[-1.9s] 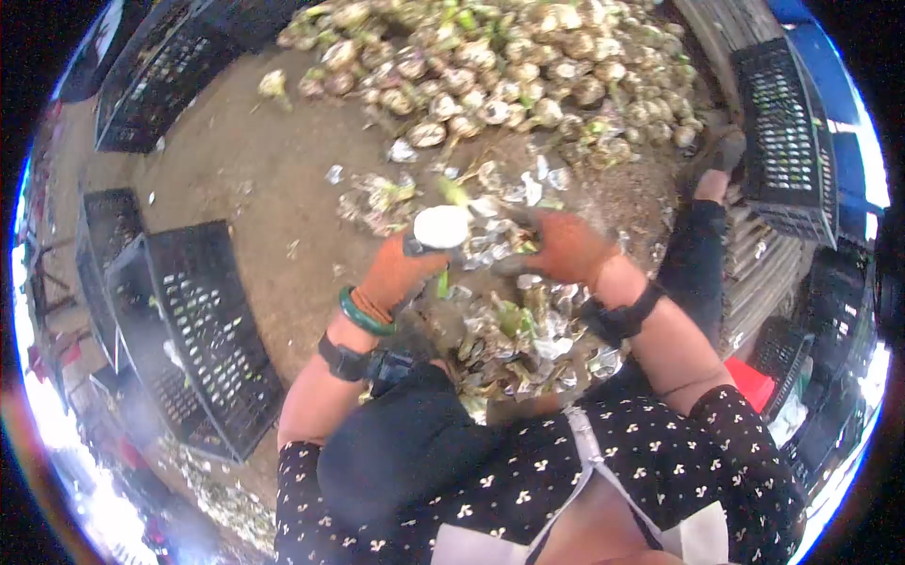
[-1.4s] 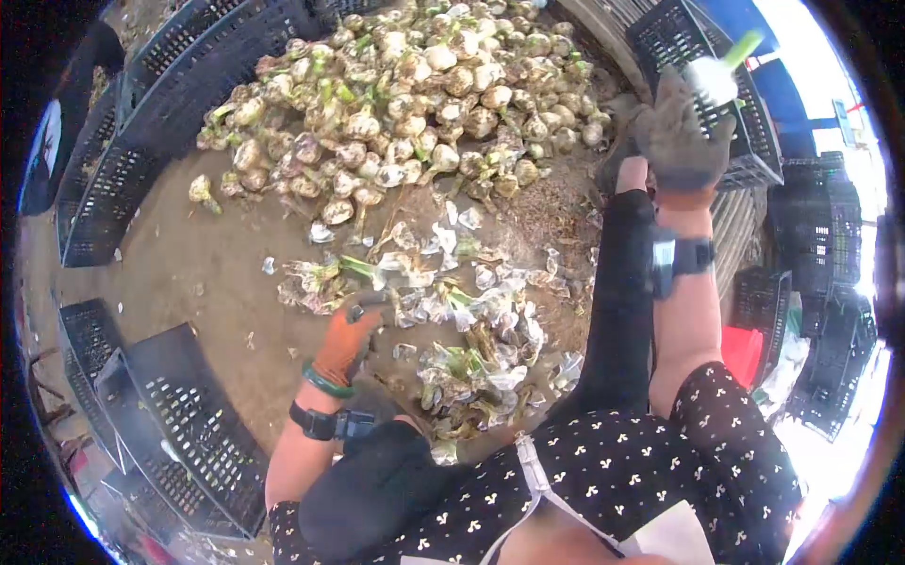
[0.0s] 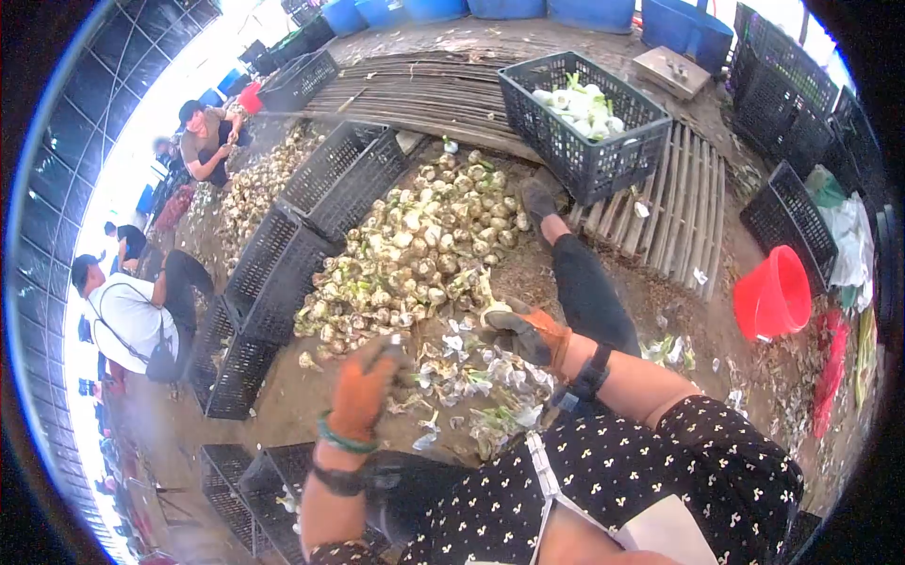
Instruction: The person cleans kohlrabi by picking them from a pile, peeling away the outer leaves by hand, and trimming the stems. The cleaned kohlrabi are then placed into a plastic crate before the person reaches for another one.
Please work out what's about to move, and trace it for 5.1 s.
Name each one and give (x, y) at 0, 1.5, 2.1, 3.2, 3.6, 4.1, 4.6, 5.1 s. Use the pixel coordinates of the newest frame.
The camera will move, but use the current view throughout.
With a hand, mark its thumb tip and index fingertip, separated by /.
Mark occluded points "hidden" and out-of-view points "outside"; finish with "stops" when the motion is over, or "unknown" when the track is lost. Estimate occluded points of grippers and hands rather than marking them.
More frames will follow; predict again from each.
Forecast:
small metal knife: (390, 353) (470, 372) (450, 369) (430, 378) hidden hidden hidden (299, 463)
small bulb with green stem: (495, 312) (493, 356) (468, 355) (465, 339) (451, 342) (448, 363) (444, 360) (252, 464)
left hand: (388, 355)/(394, 343) (474, 370)/(479, 365) (456, 362)/(452, 361) (431, 382)/(432, 364) (441, 366)/(438, 345) (423, 367)/(421, 344) (447, 376)/(443, 366) (269, 460)/(276, 442)
right hand: (494, 316)/(489, 301) (492, 378)/(489, 344) (475, 361)/(461, 341) (473, 315)/(452, 325) (459, 343)/(446, 335) (456, 358)/(446, 353) (456, 351)/(448, 347) (495, 376)/(481, 369)

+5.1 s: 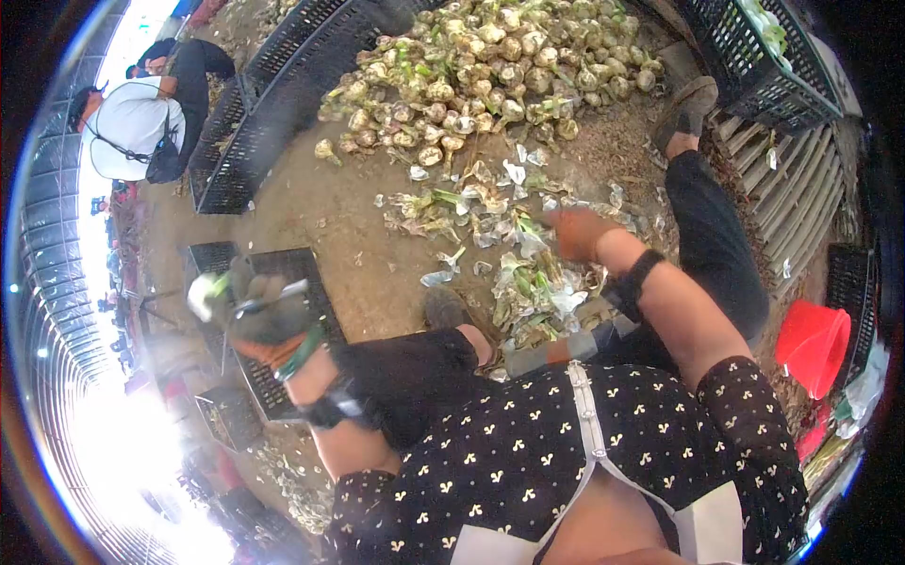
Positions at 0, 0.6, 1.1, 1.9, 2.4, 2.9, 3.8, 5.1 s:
small metal knife: (269, 295) (354, 226) (465, 218) (534, 194) (509, 190) hidden hidden (274, 305)
small bulb with green stem: hidden (567, 127) (563, 141) (566, 179) (557, 195) (563, 181) (539, 188) (194, 344)
left hand: (229, 291)/(245, 263) (349, 209)/(355, 203) (470, 219)/(480, 206) (540, 196)/(545, 194) (533, 203)/(524, 196) (550, 205)/(534, 185) (508, 219)/(516, 181) (245, 286)/(245, 271)
right hand: (557, 239)/(541, 221) (574, 138)/(583, 137) (562, 172)/(561, 149) (567, 207)/(547, 169) (553, 215)/(549, 148) (595, 154)/(550, 170) (543, 194)/(528, 184) (543, 241)/(545, 215)

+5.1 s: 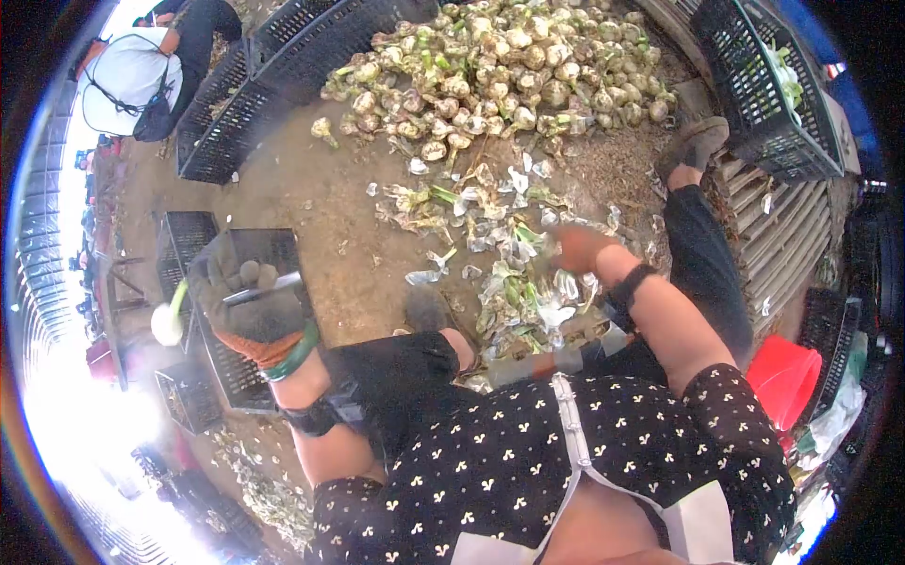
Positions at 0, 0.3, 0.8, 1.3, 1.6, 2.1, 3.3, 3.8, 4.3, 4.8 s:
small metal knife: (263, 288) (340, 248) (412, 231) (531, 211) (540, 211) (554, 193) hidden hidden (529, 208) (529, 218)
small bulb with pale stem: hidden hidden (549, 134) (582, 187) (578, 207) (599, 192) (578, 186) (583, 227) (575, 200) (558, 216)
left hand: (233, 263)/(234, 245) (314, 219)/(330, 208) (424, 229)/(435, 222) (539, 221)/(549, 204) (549, 220)/(556, 213) (560, 198)/(561, 186) (532, 190)/(530, 162) (483, 168)/(481, 149) (520, 223)/(534, 188) (527, 229)/(544, 193)
right hand: (547, 252)/(550, 227) (554, 162)/(562, 151) (545, 138)/(550, 139) (576, 207)/(578, 159) (571, 238)/(570, 176) (599, 211)/(584, 169) (622, 160)/(564, 179) (598, 178)/(557, 203) (578, 205)/(563, 196) (569, 218)/(549, 201)

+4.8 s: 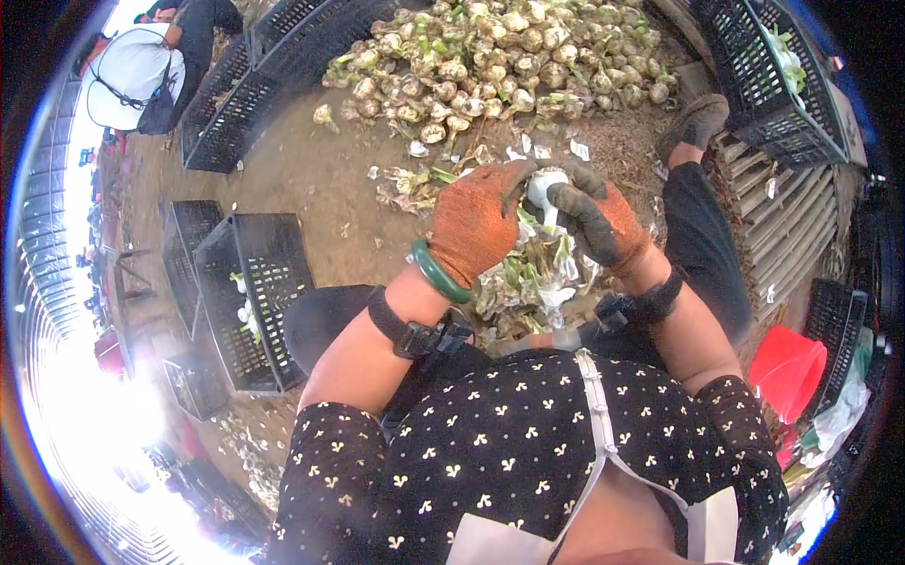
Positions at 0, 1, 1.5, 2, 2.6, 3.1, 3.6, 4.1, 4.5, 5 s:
small metal knife: (519, 191) (517, 211) (487, 218) hidden hidden (504, 216) (298, 252) (394, 187) (444, 183) (513, 188)
small bulb with pale stem: (547, 188) (549, 190) (506, 194) (532, 198) (539, 208) (517, 195) (179, 285) hidden hidden hidden
large bulb with green stem: hidden hidden hidden hidden hidden hidden hidden hidden (604, 138) (553, 177)
left hand: (516, 201)/(533, 165) (522, 214)/(526, 219) (510, 229)/(512, 225) (495, 230)/(506, 186) (501, 216)/(515, 183) (523, 224)/(519, 214) (247, 228)/(260, 204) (399, 196)/(405, 196) (447, 199)/(450, 180) (515, 197)/(529, 170)
right hand: (558, 189)/(539, 174) (552, 207)/(551, 163) (545, 181)/(531, 163) (534, 208)/(526, 181) (531, 222)/(528, 172) (551, 199)/(526, 178) (564, 165)/(566, 157) (578, 126)/(582, 125) (609, 106)/(585, 104) (548, 198)/(549, 141)

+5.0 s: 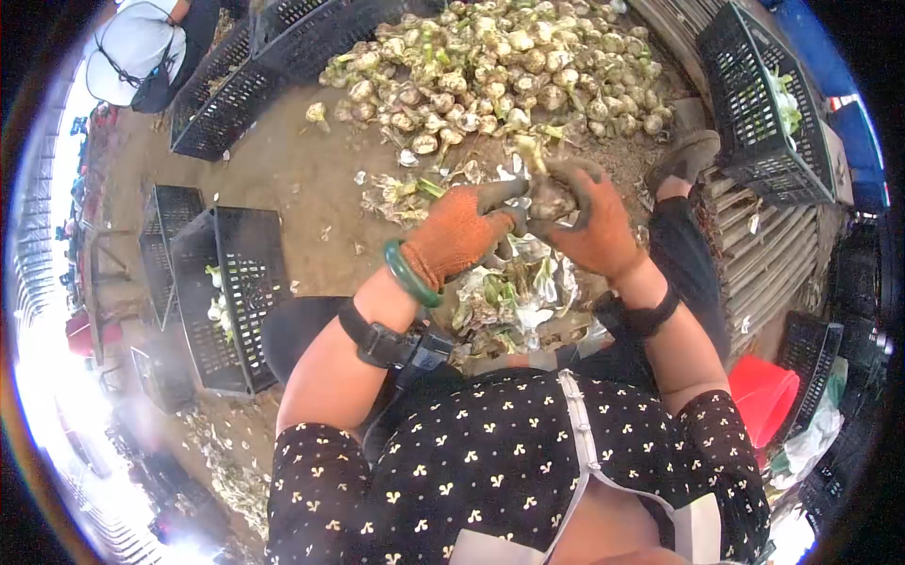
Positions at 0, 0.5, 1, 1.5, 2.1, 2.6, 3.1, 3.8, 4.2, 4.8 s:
small metal knife: (512, 206) (537, 203) (537, 191) (532, 182) (525, 170) hidden hidden hidden (526, 210) (524, 212)
large bulb with green stem: (552, 196) (556, 201) (575, 190) (554, 157) (563, 192) (554, 174) (551, 185) (546, 214) (555, 181) (607, 188)
left hand: (516, 216)/(527, 189) (542, 208)/(546, 207) (541, 195)/(534, 185) (537, 161)/(533, 144) (491, 166)/(481, 143) (517, 209)/(522, 166) (509, 205)/(512, 169) (508, 183)/(499, 159) (538, 217)/(529, 199) (546, 219)/(531, 196)
right hand: (545, 217)/(550, 160) (564, 230)/(551, 179) (582, 210)/(583, 151) (612, 149)/(555, 167) (615, 151)/(568, 159) (580, 177)/(562, 152) (571, 187)/(549, 165) (564, 227)/(537, 193) (576, 185)/(560, 173) (556, 232)/(557, 163)

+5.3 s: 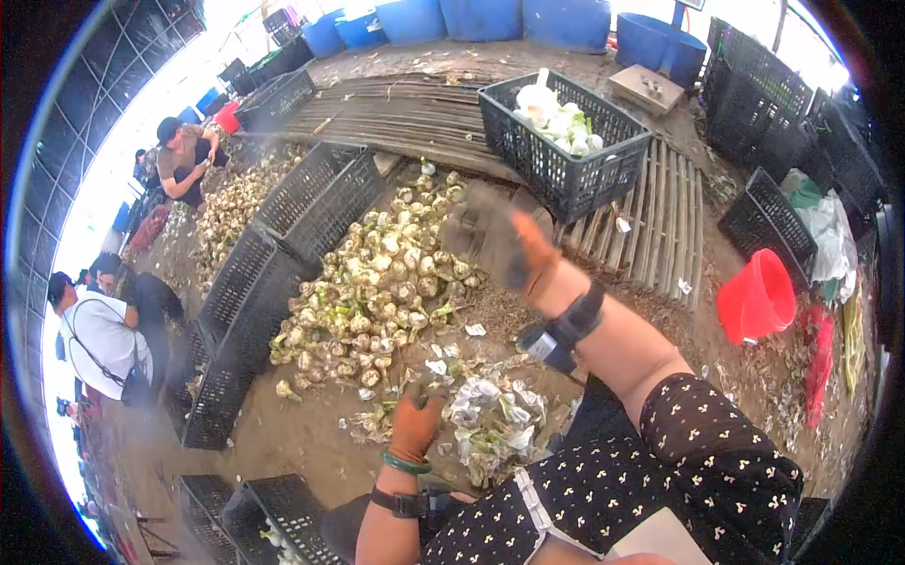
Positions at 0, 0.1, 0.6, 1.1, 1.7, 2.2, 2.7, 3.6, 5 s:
small metal knife: (433, 379) (433, 379) (424, 392) (413, 407) (377, 417) (345, 424) (351, 421) hidden hidden
left hand: (443, 397)/(433, 380) (441, 395)/(432, 368) (430, 390)/(417, 351) (434, 409)/(376, 363) (428, 428)/(424, 423) (348, 423)/(307, 405) (358, 420)/(305, 401) (406, 400)/(391, 374) (384, 486)/(375, 481)
right hand: (480, 201)/(462, 204) (484, 258)/(448, 259) (451, 315)/(427, 331) (420, 405)/(408, 390) (467, 372)/(440, 350) (464, 409)/(435, 380) (454, 409)/(428, 375) (516, 405)/(494, 368) (701, 411)/(705, 405)

